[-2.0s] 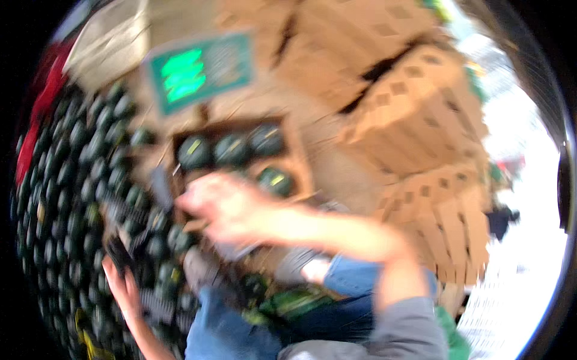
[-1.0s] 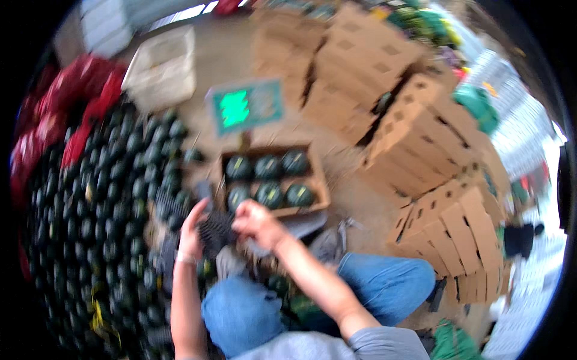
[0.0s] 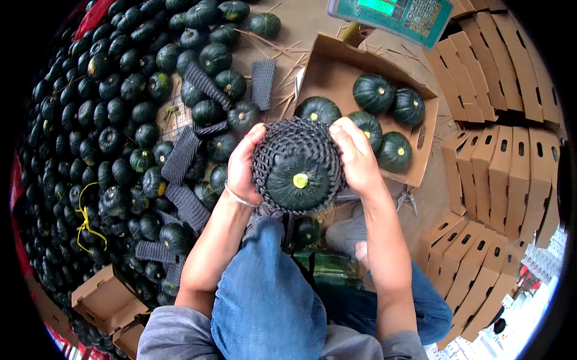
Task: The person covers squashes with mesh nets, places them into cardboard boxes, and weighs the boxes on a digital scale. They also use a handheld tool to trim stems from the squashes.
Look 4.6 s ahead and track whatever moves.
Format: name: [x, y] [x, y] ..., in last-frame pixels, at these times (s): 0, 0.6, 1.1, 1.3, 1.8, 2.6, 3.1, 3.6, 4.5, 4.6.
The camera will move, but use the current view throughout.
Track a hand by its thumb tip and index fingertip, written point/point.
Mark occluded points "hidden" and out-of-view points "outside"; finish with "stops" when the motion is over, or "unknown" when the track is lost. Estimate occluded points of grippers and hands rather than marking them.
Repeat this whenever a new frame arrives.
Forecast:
green squash with light stripes: [298, 173] [289, 171] [342, 64] [329, 70] [336, 75] stops
large dark green squash: [317, 113] [317, 113] [317, 113] [317, 113] [317, 113] [317, 113] [317, 113] [312, 169] [293, 185] [290, 183]
black foam mesh net: [298, 148] [280, 144] [328, 62] [315, 68] [330, 98] stops
black foam mesh net: [180, 155] [180, 155] [183, 141] [188, 145] [282, 193] [295, 171] [325, 188] [309, 182] [294, 160] [291, 159]
left hand: [259, 131]/[277, 129] [278, 192]/[260, 139] [196, 151]/[169, 120] [186, 158]/[173, 145] [286, 174]/[287, 162] [262, 174]/[263, 146] [296, 179]/[299, 160] [277, 146]/[279, 147] [283, 205]/[262, 150] [286, 204]/[261, 149]
right hand: [333, 128]/[332, 141] [291, 211]/[306, 141] [325, 89]/[336, 49] [312, 87]/[322, 54] [301, 165]/[304, 154] [317, 173]/[326, 165] [353, 163]/[341, 151] [346, 167]/[354, 164] [304, 188]/[308, 159] [302, 180]/[308, 160]

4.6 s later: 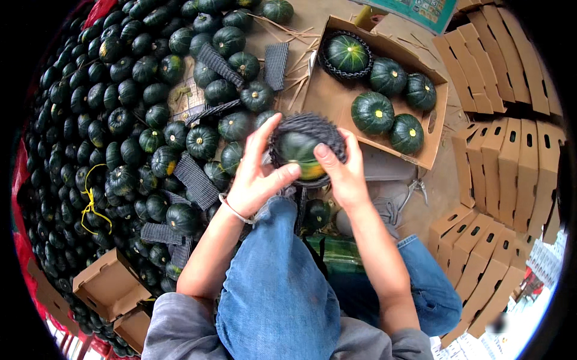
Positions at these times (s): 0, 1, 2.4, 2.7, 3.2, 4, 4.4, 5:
large dark green squash: [305, 153] [290, 169] [331, 88] [340, 86] stops
green squash with yellow spot: [372, 112] [372, 112] [372, 112] [372, 112] [372, 112] [372, 112] [354, 141] [340, 162]
black foam mesh net: [307, 127] [289, 140] [319, 88] [340, 111] stops
black foam mesh net: [275, 66] [275, 66] [279, 54] [309, 120] [331, 165] [381, 146] [350, 151] [344, 132]
left hand: [301, 175]/[276, 121] [259, 147]/[277, 132] [283, 75]/[271, 61] [294, 119]/[294, 95] [332, 163]/[328, 159] [363, 142]/[356, 137] [328, 107]/[334, 109] [327, 168]/[323, 126]
right hand: [318, 149]/[323, 133] [319, 153]/[315, 139] [319, 112]/[324, 76] [328, 131]/[348, 93] [350, 167]/[357, 161] [416, 120]/[409, 116] [380, 151]/[388, 152] [348, 175]/[359, 128]

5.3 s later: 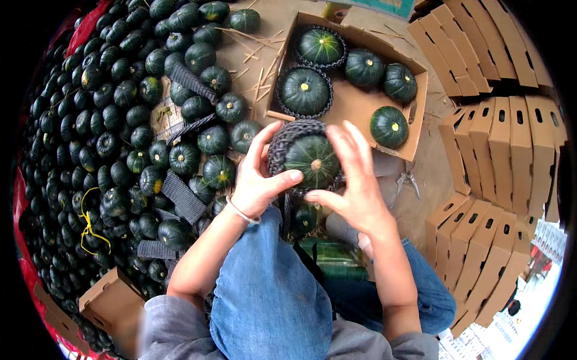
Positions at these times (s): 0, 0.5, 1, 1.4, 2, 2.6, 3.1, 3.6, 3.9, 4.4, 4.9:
green squash with yellow spot: [309, 160] [369, 101] [349, 106] stops
dark green squash: [364, 68] [364, 68] [364, 68] [364, 68] [364, 68] [330, 111] [296, 143] [301, 142] [360, 65] [340, 60] [357, 60]
black foam mesh net: [287, 139] [351, 103] [352, 122] stops
black foam mesh net: [194, 83] [190, 78] [260, 129] [287, 167] [307, 177] [326, 125] [297, 115] [280, 145] [347, 62] [351, 71] [355, 80]
black foam mesh net: [184, 198] [184, 198] [184, 198] [184, 198] [184, 198] [184, 198] [184, 198] [184, 198] [184, 198] [173, 198] [285, 176]
left hand: [303, 177]/[280, 124] [215, 94]/[194, 82] [249, 131]/[249, 100] [275, 134]/[288, 133] [290, 113]/[326, 106] [296, 87]/[302, 89] [285, 154]/[275, 110] [306, 177]/[271, 106] [211, 146]/[206, 115] [176, 195]/[160, 191] [303, 164]/[305, 146]
right hand: [312, 199]/[332, 128] [360, 125]/[362, 86] [332, 132]/[346, 93] [311, 157]/[304, 147] [345, 192]/[336, 178] [359, 116]/[371, 116] [317, 159]/[325, 114] [284, 185]/[289, 118] [344, 84]/[366, 45] [333, 88]/[336, 55] [314, 148]/[318, 138]

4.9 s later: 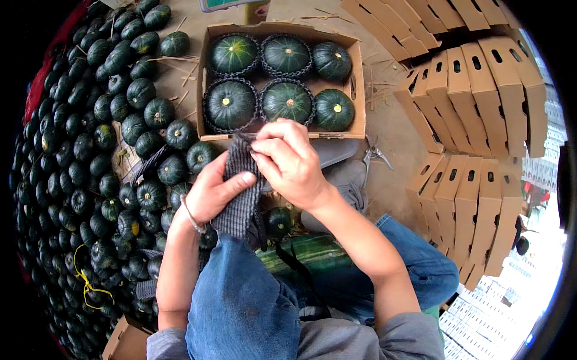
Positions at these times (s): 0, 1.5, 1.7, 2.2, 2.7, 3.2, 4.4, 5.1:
green squash with yellow patch: [333, 110] [291, 161] [283, 173] [259, 167] [256, 185] [262, 182] [337, 103] [331, 110]
black foam mesh net: [239, 191] [289, 140] [276, 146] [250, 133] [269, 154] [258, 162] [324, 103] [332, 131]
black foam mesh net: [150, 164] [150, 164] [150, 164] [150, 164] [150, 164] [150, 164] [150, 164] [168, 160]
left hand: [251, 175]/[252, 156] [252, 120]/[263, 117] [233, 140]/[272, 137] [246, 188]/[231, 138] [224, 154]/[245, 137] [248, 172]/[247, 139] [313, 123]/[314, 98] [158, 171]/[156, 161]
right hand: [257, 157]/[257, 146] [324, 124]/[328, 130] [310, 124]/[300, 132] [276, 198]/[289, 127] [278, 179]/[265, 141] [277, 187]/[287, 144] [334, 125]/[339, 86] [260, 177]/[255, 156]

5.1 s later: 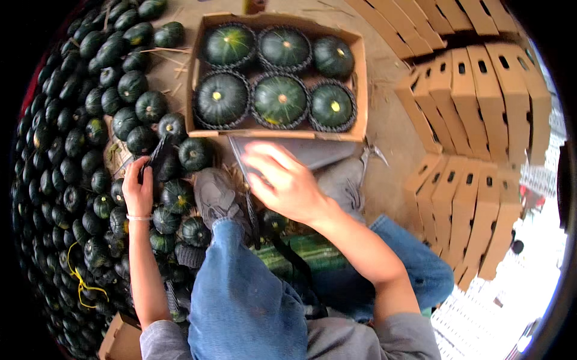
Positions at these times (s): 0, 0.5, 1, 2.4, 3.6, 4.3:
dark green squash: [333, 57] [333, 57] [333, 57] [239, 169] [234, 200] [234, 182]
black foam mesh net: [157, 157] [204, 196] [212, 185] [224, 139] [229, 162] [215, 152]
left hand: [147, 169]/[145, 158] [213, 179]/[220, 174] [215, 161]/[210, 123] [232, 191]/[220, 139] [191, 162]/[227, 146] [195, 159]/[221, 146]
right hand: [251, 179]/[247, 157] [228, 175]/[231, 162] [256, 190]/[271, 170] [265, 178]/[269, 119] [249, 198]/[236, 155] [264, 163]/[264, 141]

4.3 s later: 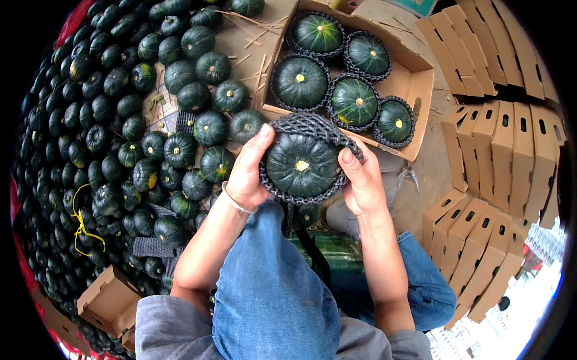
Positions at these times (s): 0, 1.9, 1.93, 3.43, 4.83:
cardboard box of squashes: [348, 79] [338, 76] [342, 81] [478, 328] hidden
dark green squash: [302, 164] [392, 71] [392, 71] hidden hidden
left hand: [272, 130]/[296, 125] [236, 94]/[240, 95] [232, 89]/[237, 91] [484, 273]/[497, 275] [117, 250]/[94, 239]
right hand: [341, 154]/[337, 133] [387, 112]/[386, 105] [390, 115]/[388, 106] [466, 328]/[459, 330] [396, 249]/[395, 243]

